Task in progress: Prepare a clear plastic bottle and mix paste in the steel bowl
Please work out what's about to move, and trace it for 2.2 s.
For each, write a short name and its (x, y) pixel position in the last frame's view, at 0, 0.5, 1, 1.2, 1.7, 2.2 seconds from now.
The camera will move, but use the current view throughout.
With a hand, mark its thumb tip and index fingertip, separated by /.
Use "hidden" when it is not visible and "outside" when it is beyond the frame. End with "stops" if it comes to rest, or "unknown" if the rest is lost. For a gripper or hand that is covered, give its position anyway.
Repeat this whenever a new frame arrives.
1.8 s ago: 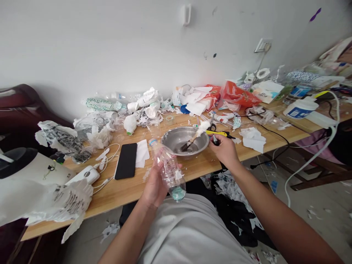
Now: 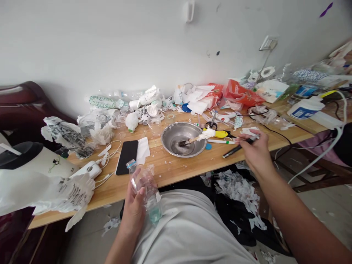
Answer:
clear plastic bottle: (145, 192) (151, 194) (155, 195) (159, 195) (161, 188) (163, 187)
black marker: (238, 147) (220, 153) stops
left hand: (145, 184)/(140, 170) (150, 189)/(147, 171) (157, 198)/(151, 173) (165, 203)/(158, 176) (170, 203)/(157, 174) (172, 201)/(161, 174)
right hand: (243, 142)/(253, 135) (217, 143)/(229, 133) (166, 188)/(166, 163) (148, 184)/(153, 158) (154, 170)/(156, 159) (162, 167)/(165, 159)

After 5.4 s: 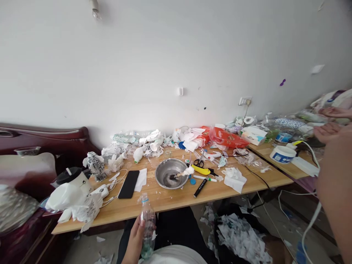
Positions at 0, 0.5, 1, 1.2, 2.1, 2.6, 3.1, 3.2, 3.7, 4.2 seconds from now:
clear plastic bottle: (147, 225) (139, 227) (149, 216) (155, 217) (151, 230) (146, 207) (183, 143) (182, 138) (177, 144) (175, 147)
left hand: (144, 218)/(148, 214) (138, 217)/(138, 215) (147, 215)/(145, 203) (155, 220)/(149, 201) (139, 221)/(144, 211) (147, 214)/(147, 194) (132, 200)/(138, 191) (130, 198)/(135, 188) (130, 198)/(132, 186) (135, 180)/(130, 173)

